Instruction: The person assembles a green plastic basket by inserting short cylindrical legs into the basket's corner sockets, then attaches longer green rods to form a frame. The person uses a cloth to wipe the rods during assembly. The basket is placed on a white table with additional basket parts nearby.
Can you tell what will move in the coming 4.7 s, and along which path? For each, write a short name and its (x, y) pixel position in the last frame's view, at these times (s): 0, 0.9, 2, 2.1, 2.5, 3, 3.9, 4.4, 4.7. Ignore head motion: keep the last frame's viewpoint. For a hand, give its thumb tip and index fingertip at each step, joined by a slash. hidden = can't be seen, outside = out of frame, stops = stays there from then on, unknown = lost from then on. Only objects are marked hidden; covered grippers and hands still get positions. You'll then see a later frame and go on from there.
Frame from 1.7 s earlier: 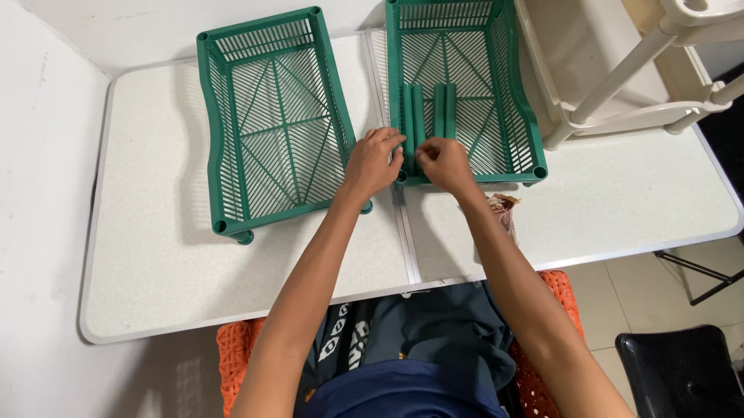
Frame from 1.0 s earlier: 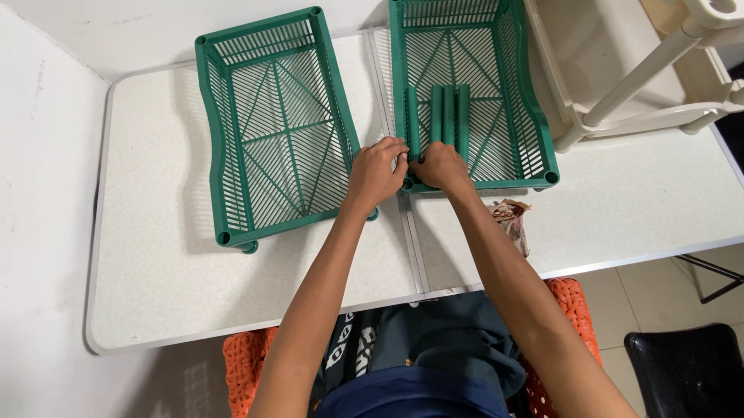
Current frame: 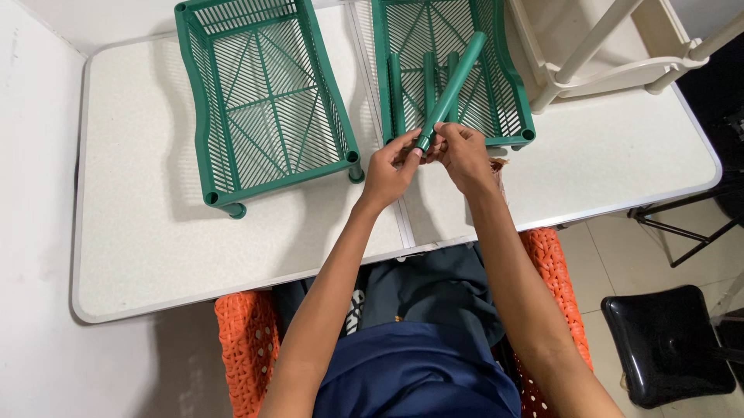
green plastic rod: (451, 93) (440, 137) (405, 137) (398, 135) (375, 159) (331, 166) (326, 162) (334, 164) (340, 169)
crumpled patterned cloth: (496, 172) (476, 170) (354, 163) (334, 164) (323, 169) (331, 153) hidden hidden hidden
left hand: (419, 151)/(421, 128) (390, 158)/(391, 149) (337, 163)/(342, 157) (325, 167)/(330, 160) (314, 177)/(318, 174) (280, 175)/(287, 170) (273, 169)/(282, 164) (279, 162)/(287, 166) (283, 162)/(290, 164)
right hand: (441, 124)/(436, 136) (462, 176)/(468, 153) (363, 161)/(350, 152) (344, 175)/(331, 166) (335, 172)/(323, 162) (352, 145)/(349, 151) (318, 134)/(338, 155) (313, 140)/(338, 158) (315, 181)/(325, 162)

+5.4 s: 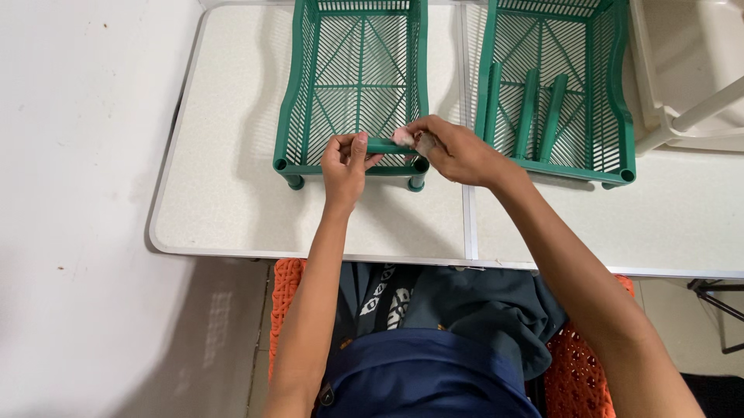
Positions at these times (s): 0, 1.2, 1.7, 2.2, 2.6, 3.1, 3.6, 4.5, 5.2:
green plastic rod: (428, 150) (445, 160) (449, 153) (447, 151) (426, 151) (427, 150) (424, 148) (406, 142) (416, 148)
crumpled patterned cloth: (409, 138) (397, 153) (397, 158) (399, 152) (412, 151) (416, 149) (425, 147) (418, 143) (434, 146)
left hand: (361, 134)/(363, 138) (386, 146)/(384, 144) (385, 144)/(376, 169) (379, 135)/(382, 167) (359, 131)/(363, 161) (367, 139)/(369, 144) (373, 144)/(373, 158) (356, 129)/(357, 145) (375, 152)/(372, 141)
right hand: (422, 145)/(408, 125) (389, 165)/(400, 153) (397, 168)/(405, 160) (392, 167)/(402, 152) (409, 163)/(409, 144) (411, 161)/(411, 141) (418, 163)/(419, 143) (416, 157)/(414, 139) (425, 161)/(435, 149)

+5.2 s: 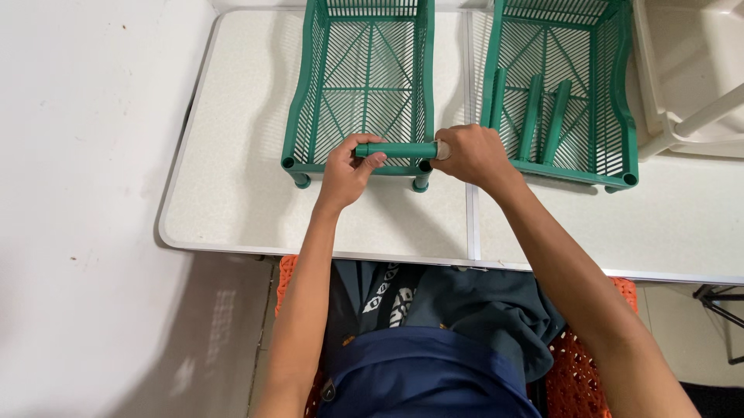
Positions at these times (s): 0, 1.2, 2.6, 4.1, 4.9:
green plastic rod: (425, 150) (405, 142) (455, 101) (432, 125) (435, 131)
crumpled patterned cloth: (443, 149) (464, 139) (447, 151) stops
left hand: (386, 152)/(383, 142) (361, 143)/(359, 133) (417, 164)/(422, 151) (427, 177)/(420, 158) (426, 176)/(420, 158)
right hand: (434, 163)/(444, 151) (441, 159)/(448, 146) (439, 110)/(440, 97) (395, 109)/(412, 120) (414, 105)/(423, 119)

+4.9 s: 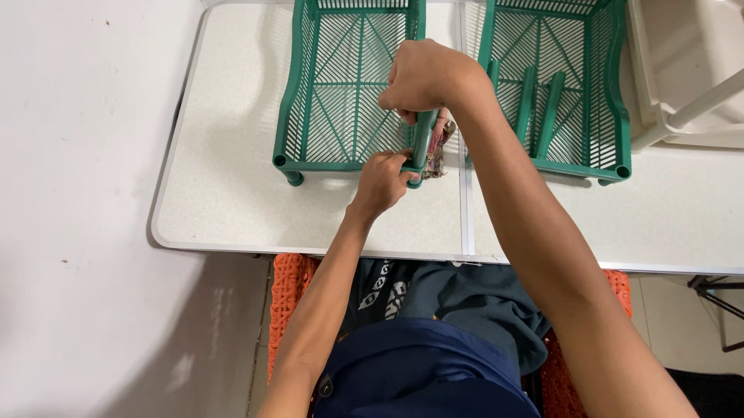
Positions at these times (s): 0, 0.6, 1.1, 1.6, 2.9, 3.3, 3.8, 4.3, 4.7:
green plastic rod: (423, 130) (431, 118) (413, 113) stops
green plastic rod: (493, 77) (493, 77) (493, 77) (519, 98) (378, 219) (392, 193) (393, 197) (385, 199) (373, 211)
crumpled patterned cloth: (438, 146) (438, 146) (438, 146) (442, 129) (389, 190) (384, 191) (389, 194) (398, 193) (410, 214)
left hand: (417, 175)/(412, 156) (421, 174)/(415, 153) (461, 193)/(472, 183) (443, 162)/(440, 127) (372, 174)/(382, 160) (376, 182)/(390, 169) (387, 190)/(395, 184) (408, 189)/(404, 172) (414, 209)/(401, 179)
right hand: (401, 104)/(410, 118) (385, 22)/(408, 76) (492, 139)/(503, 137) (481, 141)/(499, 141) (437, 192)/(432, 180) (445, 187)/(433, 183) (451, 188)/(441, 181) (441, 192)/(433, 185) (433, 195)/(428, 188)

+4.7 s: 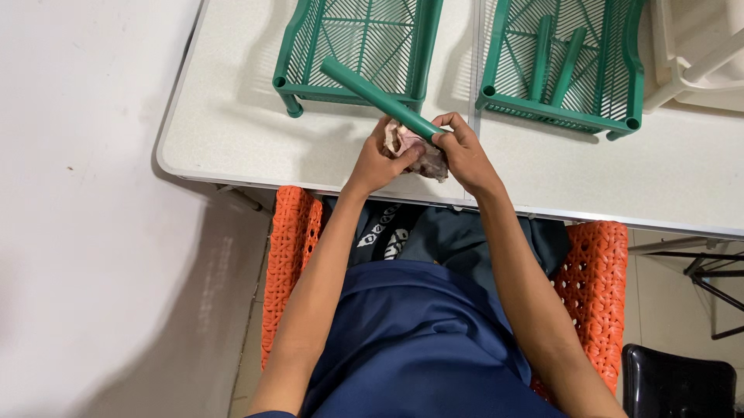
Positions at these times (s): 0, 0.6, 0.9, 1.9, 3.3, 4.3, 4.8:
green plastic rod: (384, 101) (383, 125) (388, 125) (355, 111) (309, 121) (317, 131) (329, 132)
crumpled patterned cloth: (414, 151) (415, 156) (415, 150) (377, 134) (337, 114) (352, 120) (360, 123)
left hand: (418, 149)/(407, 122) (395, 156)/(414, 139) (408, 153)/(410, 154) (368, 135)/(375, 131) (342, 136)/(337, 107) (354, 135)/(350, 109) (355, 138)/(361, 112)
right hand: (437, 136)/(432, 130) (443, 140)/(436, 131) (440, 141)/(438, 129) (400, 137)/(404, 124) (359, 118)/(352, 121) (371, 113)/(365, 125) (381, 114)/(376, 126)

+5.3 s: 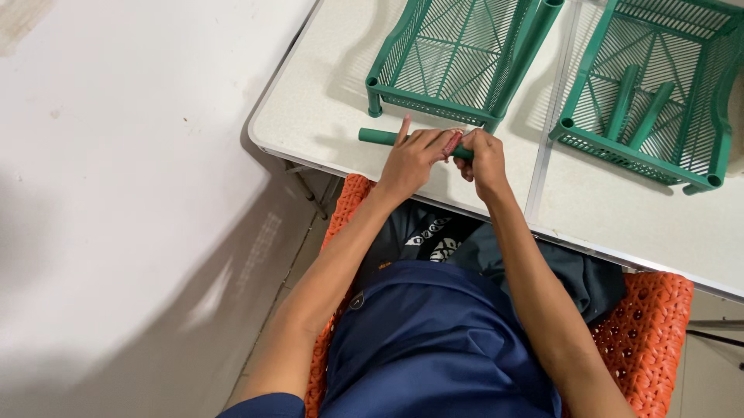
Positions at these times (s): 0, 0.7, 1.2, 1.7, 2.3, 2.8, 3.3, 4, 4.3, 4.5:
green plastic rod: (418, 144) (437, 141) (434, 137) (432, 143) (448, 144) (414, 92) (451, 60) (377, 20) (368, 30) (369, 38)
crumpled patterned cloth: (449, 142) (426, 133) (422, 129) (427, 136) (400, 136) (438, 112) (423, 128) (394, 143) stops
left hand: (440, 156)/(451, 131) (421, 146)/(429, 123) (417, 142)/(423, 117) (425, 149)/(431, 124) (400, 125)/(407, 129) (418, 112)/(430, 111) (419, 128)/(419, 111) (359, 98)/(360, 82) (373, 83)/(368, 70) (374, 84)/(369, 75)
right hand: (474, 138)/(465, 146) (491, 138)/(482, 144) (488, 135)/(477, 141) (486, 139)/(477, 147) (507, 138)/(496, 147) (438, 146)/(441, 139) (433, 68)/(442, 77) (360, 24)/(377, 26) (355, 37)/(368, 35) (349, 31)/(360, 26)

